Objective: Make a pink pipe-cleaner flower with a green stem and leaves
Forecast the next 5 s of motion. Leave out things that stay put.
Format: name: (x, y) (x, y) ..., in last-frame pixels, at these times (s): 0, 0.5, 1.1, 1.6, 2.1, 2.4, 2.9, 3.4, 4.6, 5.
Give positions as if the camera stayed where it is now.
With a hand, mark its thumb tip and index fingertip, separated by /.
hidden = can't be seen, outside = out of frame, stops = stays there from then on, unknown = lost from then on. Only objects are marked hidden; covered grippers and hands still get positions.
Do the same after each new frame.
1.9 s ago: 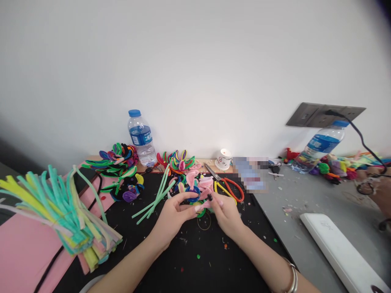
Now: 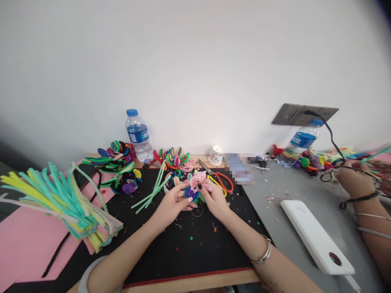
pink pipe-cleaner flower with blue center: (195, 186) (195, 188) (195, 189) (195, 190) (194, 187) (189, 186) (187, 184) (189, 173) (183, 168) (183, 168)
pink hot glue gun: hidden hidden hidden (309, 187) (309, 187) (309, 187) (293, 172) (275, 154) (206, 174) (206, 174)
left hand: (195, 198)/(192, 186) (195, 196)/(195, 194) (197, 197)/(196, 196) (196, 196)/(196, 196) (195, 193)/(193, 195) (190, 189)/(187, 186) (187, 185)/(186, 183) (191, 179)/(189, 176) (186, 175)/(183, 169) (186, 176)/(183, 170)
right hand: (201, 187)/(202, 193) (199, 190)/(200, 196) (199, 191)/(199, 198) (198, 190)/(199, 198) (198, 190)/(197, 192) (238, 186)/(236, 187) unknown

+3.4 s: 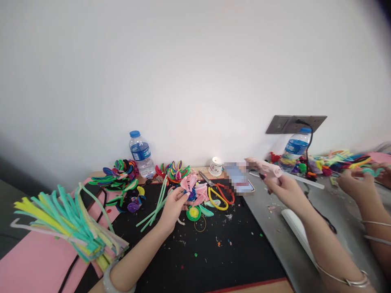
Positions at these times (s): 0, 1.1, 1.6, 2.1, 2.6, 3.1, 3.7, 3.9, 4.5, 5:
pink pipe-cleaner flower with blue center: (189, 187) (183, 183) (183, 183) (185, 184) (177, 180) (179, 181) (180, 182) (180, 182) (185, 183) (192, 190)
pink hot glue gun: (266, 168) (205, 190) (205, 190) (204, 190) (213, 184) (261, 183) (268, 186) (268, 191) stops
left hand: (191, 193)/(190, 190) (187, 190)/(184, 183) (187, 191)/(184, 184) (185, 192)/(183, 184) (182, 188)/(180, 183) (183, 188)/(182, 185) (183, 188)/(182, 184) (183, 188)/(182, 185) (188, 191)/(186, 183) (193, 196)/(193, 189)
right hand: (259, 180)/(260, 186) (207, 196)/(204, 194) (207, 197)/(204, 194) (206, 197)/(203, 194) (215, 192)/(214, 195) (264, 191)/(267, 187) (263, 189)/(263, 189) (217, 192)/(216, 191) (209, 194)/(203, 191) (212, 192)/(206, 189)

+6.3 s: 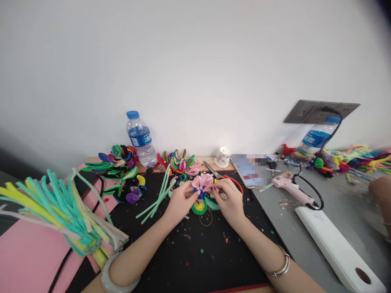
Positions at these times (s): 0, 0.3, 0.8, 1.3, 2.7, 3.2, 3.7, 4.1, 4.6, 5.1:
pink pipe-cleaner flower with blue center: (203, 184) (201, 183) (203, 184) (204, 186) (200, 186) (192, 182) (189, 178) stops
pink hot glue gun: (292, 188) (292, 188) (292, 188) (292, 188) (292, 188) (292, 188) (283, 181) (283, 180) (255, 165) (218, 183)
left hand: (202, 192)/(201, 185) (202, 190)/(201, 182) (204, 192)/(204, 184) (205, 194)/(203, 186) (205, 191)/(200, 187) (196, 184)/(192, 180) stops
right hand: (215, 188)/(212, 189) (213, 188)/(215, 178) (212, 189)/(211, 194) (212, 189)/(213, 197) (212, 192)/(209, 188) (257, 183)/(257, 176) (287, 186)/(291, 181) (282, 188)/(288, 189) (245, 174)/(246, 180) (218, 191)/(215, 191)

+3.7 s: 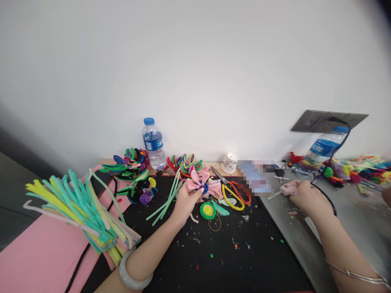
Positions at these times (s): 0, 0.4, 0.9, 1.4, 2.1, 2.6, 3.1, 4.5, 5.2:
pink hot glue gun: (292, 189) (292, 188) (266, 172) (229, 188) (227, 189) (227, 190) (241, 187) (288, 189) (297, 195)
right hand: (295, 194)/(300, 190) (291, 196)/(297, 198) (254, 180)/(255, 186) (227, 196)/(224, 197) (226, 196)/(224, 197) (227, 196)/(221, 190) (238, 194)/(237, 201) (284, 195)/(287, 195) (227, 186)/(224, 186)

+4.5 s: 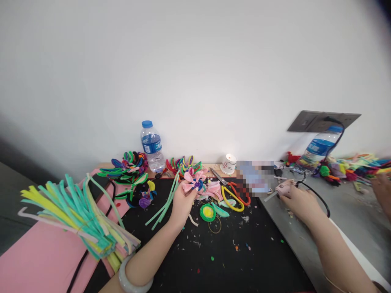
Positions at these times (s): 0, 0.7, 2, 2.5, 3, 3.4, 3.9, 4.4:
pink pipe-cleaner flower with blue center: (194, 181) (197, 184) (202, 189) (204, 189) (207, 191) stops
pink hot glue gun: (287, 188) (296, 195) stops
pink pipe-cleaner petal: hidden (225, 183) (218, 192) stops
left hand: (200, 186)/(196, 183) (203, 189)/(199, 185) (207, 194)/(203, 188) (208, 194)/(204, 189) stops
right hand: (283, 195)/(286, 195) (226, 187)/(223, 187) (221, 192)/(219, 192) (221, 192)/(219, 191) (219, 193)/(223, 196) (218, 194)/(223, 198) (218, 194)/(223, 199) (218, 193)/(217, 191)

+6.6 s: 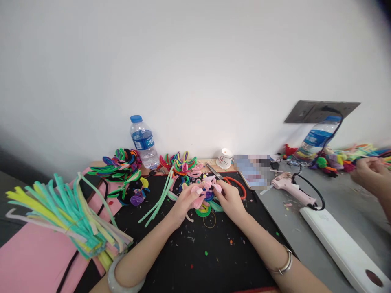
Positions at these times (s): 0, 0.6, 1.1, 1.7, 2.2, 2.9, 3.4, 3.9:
pink pipe-cleaner flower with blue center: (203, 191) (199, 193) (199, 196) (199, 196) (199, 196) (194, 194) (194, 193) (191, 189)
left hand: (201, 189)/(206, 187) (205, 192)/(204, 190) (208, 196)/(205, 196) (209, 197)/(205, 200) (207, 194)/(205, 197) (203, 188)/(200, 194) (201, 187)/(200, 192) (198, 186)/(197, 185)
right hand: (214, 187)/(216, 194) (213, 189)/(211, 188) (212, 192)/(211, 194) stops

